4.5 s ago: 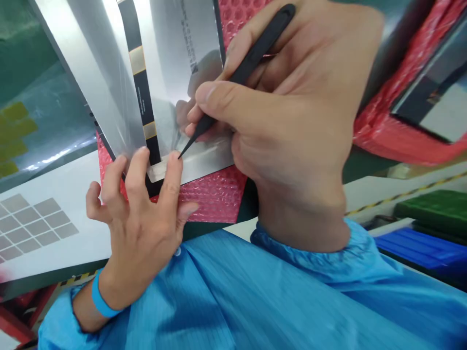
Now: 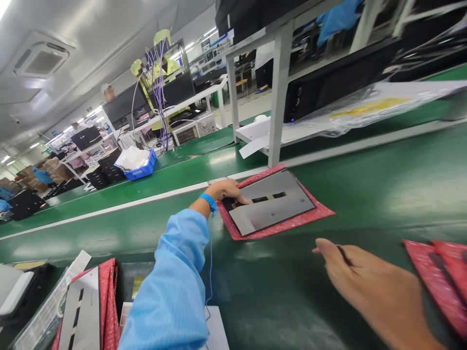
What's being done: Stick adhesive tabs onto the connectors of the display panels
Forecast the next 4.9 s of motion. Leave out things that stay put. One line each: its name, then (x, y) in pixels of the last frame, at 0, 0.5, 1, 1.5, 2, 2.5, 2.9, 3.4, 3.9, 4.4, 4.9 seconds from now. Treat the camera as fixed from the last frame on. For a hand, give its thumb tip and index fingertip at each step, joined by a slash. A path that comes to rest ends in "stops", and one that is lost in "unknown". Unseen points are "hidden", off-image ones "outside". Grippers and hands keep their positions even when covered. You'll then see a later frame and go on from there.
black tweezers: (343, 255) (304, 282) (262, 311) (218, 341) (209, 262) (211, 263) (211, 263) (326, 311) (363, 343) (363, 343) (356, 342)
display panel on pink bubble wrap: (271, 202) (305, 276) (300, 319) (310, 307) stops
yellow adhesive tab: hidden hidden hidden hidden hidden (204, 277) (202, 277) (297, 326) outside outside outside
left hand: (253, 196)/(246, 196) (284, 274)/(273, 269) (265, 345)/(263, 347) outside (196, 288)/(197, 272) (197, 291)/(199, 274) (198, 291)/(198, 273) (203, 298)/(207, 279) outside/(299, 341) outside/(304, 342) outside/(304, 342)

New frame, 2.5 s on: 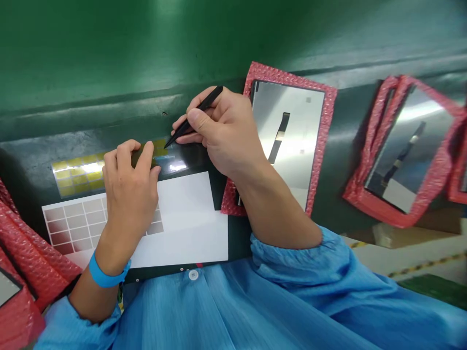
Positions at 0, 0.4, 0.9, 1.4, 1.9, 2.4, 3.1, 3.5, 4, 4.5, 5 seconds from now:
black tweezers: (194, 116) (195, 116) (377, 137) (362, 160) (367, 159) (369, 161) (375, 161) (395, 163) (375, 166) (378, 171) (215, 186)
yellow adhesive tab: (162, 146) (161, 147) (285, 166) (280, 183) (287, 182) (301, 180) (290, 182) (266, 184) (266, 191) stops
left hand: (152, 167)/(151, 144) (152, 167)/(150, 143) (177, 175)/(185, 146) (255, 195)/(267, 177) (256, 199)/(275, 176) (254, 199)/(275, 176) (260, 199)/(282, 181) (263, 204)/(283, 182) (264, 209)/(278, 184) (269, 214)/(262, 188) (156, 221)/(141, 190)
right hand: (177, 106)/(189, 114) (176, 104)/(189, 115) (388, 119)/(361, 130) (343, 145)/(356, 159) (345, 146)/(355, 164) (418, 136)/(364, 157) (393, 144)/(377, 142) outside/(396, 159) (367, 154)/(391, 159) (362, 161)/(385, 168) (203, 187)/(212, 183)

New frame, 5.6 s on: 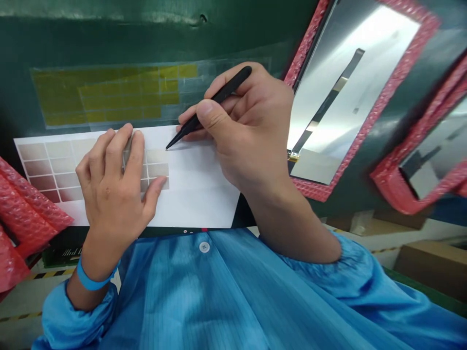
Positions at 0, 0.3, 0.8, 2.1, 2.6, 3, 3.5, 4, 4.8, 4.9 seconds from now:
black tweezers: (209, 107) (206, 108) (220, 109) (443, 106) (424, 110) (418, 110) (423, 108) stops
grey adhesive tab: (157, 156) (157, 156) (160, 159) (342, 139) (308, 146) (304, 146) (309, 143) (307, 144) (311, 142) (311, 142)
left hand: (164, 178)/(144, 134) (165, 179)/(147, 133) (162, 176)/(146, 130) (275, 159)/(305, 133) (274, 159)/(303, 133) (275, 161)/(301, 134) (277, 158)/(304, 134) (277, 155)/(306, 142) (272, 158)/(300, 143) (273, 159)/(299, 144)
right hand: (189, 99)/(211, 102) (186, 97)/(207, 104) (214, 87)/(221, 102) (460, 84)/(441, 108) (403, 103)/(428, 104) (393, 105)/(415, 107) (398, 100)/(423, 102) (393, 102)/(418, 106) (399, 98)/(415, 106) (396, 99)/(414, 106)

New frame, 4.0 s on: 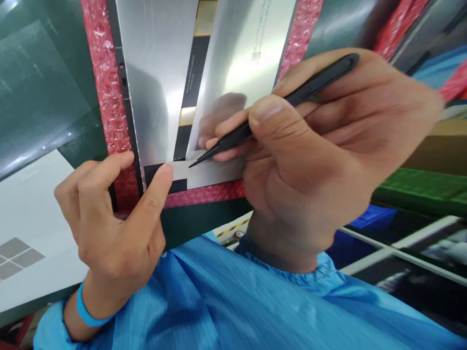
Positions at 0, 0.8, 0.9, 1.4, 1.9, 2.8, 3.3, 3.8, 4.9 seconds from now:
black tweezers: (275, 109) (276, 108) (276, 108) (306, 109) (310, 105) (276, 131) hidden hidden hidden
display panel on pink bubble wrap: (200, 60) (200, 60) (200, 60) (200, 60) (200, 60) (184, 79) hidden hidden hidden
grey adhesive tab: (180, 170) (180, 169) (180, 169) (182, 168) (173, 165) (165, 171) outside hidden hidden
left hand: (152, 194)/(171, 173) (153, 194)/(169, 174) (153, 194)/(169, 175) (155, 193)/(175, 168) (151, 210)/(168, 164) (182, 91)/(140, 114) unknown
right hand: (241, 101)/(264, 111) (242, 99)/(263, 109) (242, 99)/(262, 110) (289, 89)/(306, 107) (291, 80)/(312, 97) (281, 98)/(290, 115) unknown

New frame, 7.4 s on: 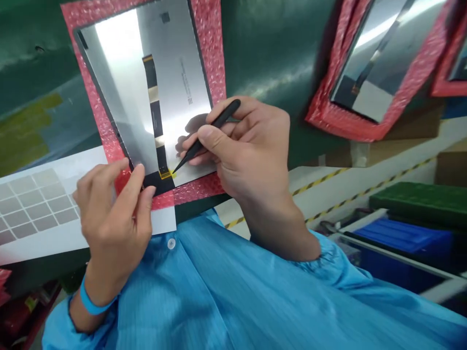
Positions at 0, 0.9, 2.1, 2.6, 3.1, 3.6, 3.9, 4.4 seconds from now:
black tweezers: (207, 135) (213, 129) (217, 140) (85, 182) (80, 184) (209, 126) (203, 136) (204, 128)
yellow adhesive tab: (167, 175) (170, 175) hidden hidden hidden (160, 184) hidden hidden
grey adhesive tab: (80, 207) (80, 207) (80, 207) (80, 207) (82, 208) (173, 169) (168, 179) (166, 177)
left hand: (144, 193)/(155, 163) (159, 195)/(162, 174) (191, 214)/(180, 187) (106, 214)/(70, 179) (107, 216)/(72, 179) (107, 213)/(87, 185) (157, 194)/(156, 177) (159, 197)/(159, 175)
right hand: (189, 119)/(211, 124) (189, 122)/(205, 130) (213, 136)/(218, 142) (53, 185)/(95, 174) (45, 190)/(92, 176) (189, 120)/(214, 113) (183, 131)/(203, 127) (183, 129)/(196, 125)

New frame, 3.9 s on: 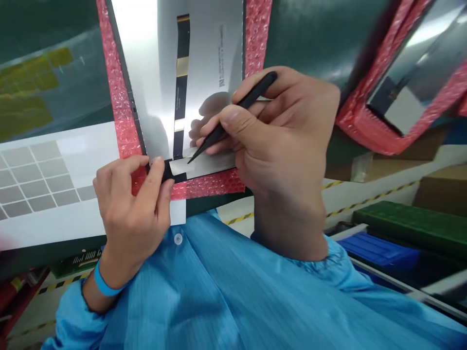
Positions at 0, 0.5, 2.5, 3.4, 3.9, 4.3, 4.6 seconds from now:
black tweezers: (233, 117) (236, 107) hidden outside outside outside outside
display panel on pink bubble wrap: (184, 73) (184, 73) outside outside stops
grey adhesive tab: (180, 166) (178, 164) outside outside stops
left hand: (165, 182)/(167, 162) (166, 185)/(171, 161) outside outside outside outside outside

